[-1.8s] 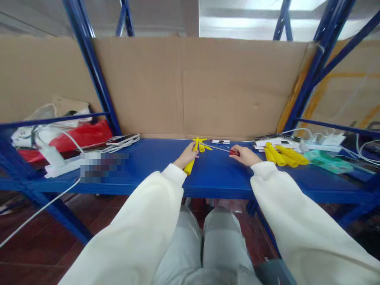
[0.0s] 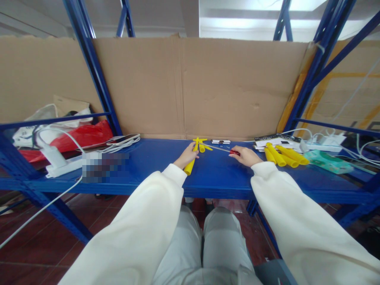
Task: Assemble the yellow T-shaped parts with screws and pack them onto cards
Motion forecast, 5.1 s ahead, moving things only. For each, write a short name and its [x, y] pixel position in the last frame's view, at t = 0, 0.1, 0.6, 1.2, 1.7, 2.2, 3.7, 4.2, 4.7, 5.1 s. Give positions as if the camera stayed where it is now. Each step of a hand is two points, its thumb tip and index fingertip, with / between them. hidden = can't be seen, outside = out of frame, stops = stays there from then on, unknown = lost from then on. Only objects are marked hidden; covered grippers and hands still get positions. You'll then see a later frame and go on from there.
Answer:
black and white packaging card: [221, 142] [221, 142] [221, 142] [221, 142] [221, 142] [221, 142] [221, 142] [221, 142] [219, 142] [220, 133]
left hand: [201, 149]/[198, 142] [201, 149]/[198, 141] [199, 151]/[198, 141] [200, 151]/[198, 141] [198, 152]/[195, 141] [198, 152]/[193, 141] [192, 151]/[193, 143] stops
right hand: [229, 154]/[229, 154] [229, 154]/[229, 155] [228, 155]/[229, 157] [233, 154]/[232, 153] [234, 157]/[234, 157] [233, 157]/[233, 156] [232, 150]/[231, 149] [222, 146]/[223, 143] [219, 142]/[220, 142] [221, 137]/[222, 133]

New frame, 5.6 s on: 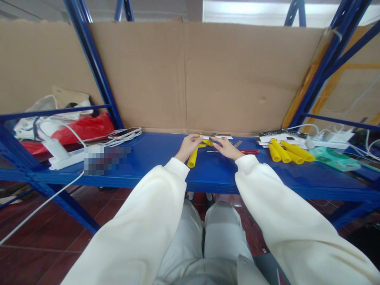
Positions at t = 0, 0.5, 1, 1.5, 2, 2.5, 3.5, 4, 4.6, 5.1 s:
yellow T-shaped scraper: [194, 154] [194, 154] [194, 154] [194, 154] [192, 154] [191, 151] [186, 142] [183, 141] [187, 141] [186, 140]
black and white packaging card: [208, 139] [208, 132] [208, 131] [209, 133] [211, 134] [211, 134] [214, 135] [217, 136] [214, 140] [218, 140]
left hand: [202, 138]/[201, 137] [199, 137]/[197, 138] [197, 137]/[196, 137] [195, 142]/[193, 139] [197, 152]/[195, 149] [194, 150]/[194, 146] [179, 137]/[178, 133] [178, 139]/[172, 133] [181, 138]/[179, 134] [180, 138]/[177, 132]
right hand: [212, 143]/[209, 138] [215, 133]/[215, 130] [217, 134]/[221, 133] [217, 133]/[221, 138] [219, 133]/[222, 137] [218, 132]/[223, 138] [223, 128]/[229, 138] [225, 127]/[231, 138] [221, 128]/[228, 139] [227, 134]/[230, 140]

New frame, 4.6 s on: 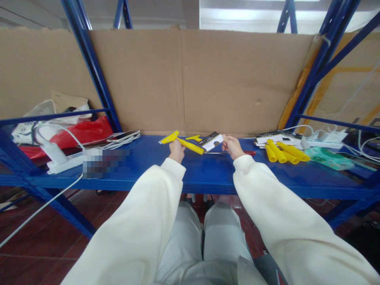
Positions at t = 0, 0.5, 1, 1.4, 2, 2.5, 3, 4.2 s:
yellow T-shaped scraper: [185, 143] [184, 142] [184, 140] [191, 140] [192, 140] [200, 144] [202, 146] [211, 151]
black and white packaging card: [211, 142] [215, 142] [209, 142] [206, 140] [203, 141] [202, 139] stops
left hand: [179, 140]/[177, 137] [178, 140]/[176, 134] [180, 139]/[177, 133] [185, 137]/[187, 132] [187, 136]/[188, 132] [189, 133]/[194, 134] [189, 130]/[193, 134] [199, 135]/[194, 136]
right hand: [218, 130]/[225, 141] [224, 135]/[228, 141] [217, 135]/[222, 142] [212, 139]/[216, 144] [211, 140]/[216, 143] [211, 140]/[215, 142] [210, 144]/[214, 143] [209, 151]/[210, 140]

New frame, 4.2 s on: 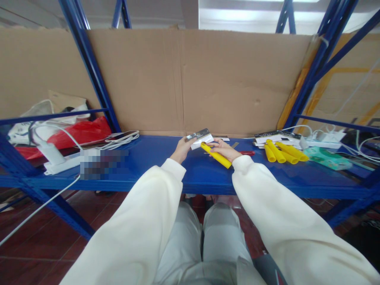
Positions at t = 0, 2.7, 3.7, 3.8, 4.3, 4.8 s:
yellow T-shaped scraper: [210, 151] [271, 150] hidden hidden [269, 151] [269, 151]
black and white packaging card: [199, 139] [265, 139] [263, 142] stops
left hand: [198, 135]/[194, 136] [194, 143]/[194, 142] [193, 143]/[193, 142] [193, 142]/[193, 142] [193, 149]/[198, 147] [203, 151]/[208, 148]
right hand: [208, 151]/[209, 140] [274, 145]/[267, 140] [256, 142]/[255, 137] [251, 141]/[249, 135] [236, 146]/[231, 144] [236, 148]/[231, 146]

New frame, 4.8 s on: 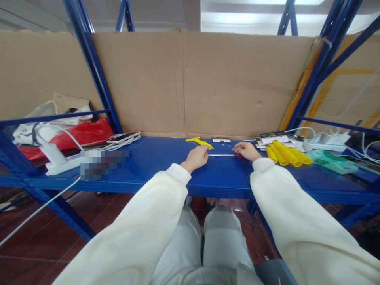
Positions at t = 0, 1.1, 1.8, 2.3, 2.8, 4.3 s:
yellow T-shaped scraper: [201, 142] [201, 142] [199, 143] [198, 145] [197, 145] [181, 154]
left hand: [204, 152]/[209, 150] [213, 155]/[215, 145] [206, 148]/[209, 144] [196, 147]/[200, 146] [194, 149]/[197, 147] [189, 150]/[189, 148]

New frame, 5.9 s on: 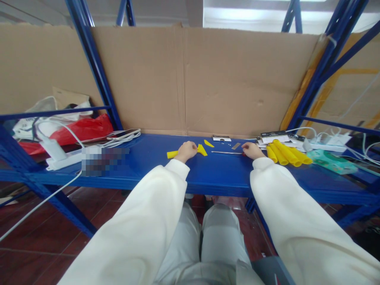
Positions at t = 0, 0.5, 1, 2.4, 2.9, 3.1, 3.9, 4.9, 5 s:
yellow T-shaped scraper: [186, 153] [186, 153] [187, 152] [188, 153] [188, 152] [188, 153] [191, 152] stops
small metal blade: [236, 146] [236, 146] [235, 149] hidden [231, 143] [218, 140] [213, 149] [212, 146] [212, 145]
left hand: [194, 150]/[197, 150] [194, 149]/[196, 150] [194, 149]/[197, 149] [195, 150]/[198, 150] [197, 152]/[200, 151] [197, 152]/[199, 151] [201, 150]/[202, 150] [205, 150]/[213, 146] [205, 150]/[212, 147]
right hand: [243, 149]/[239, 147] [236, 144]/[233, 147] [236, 145]/[232, 150] unknown

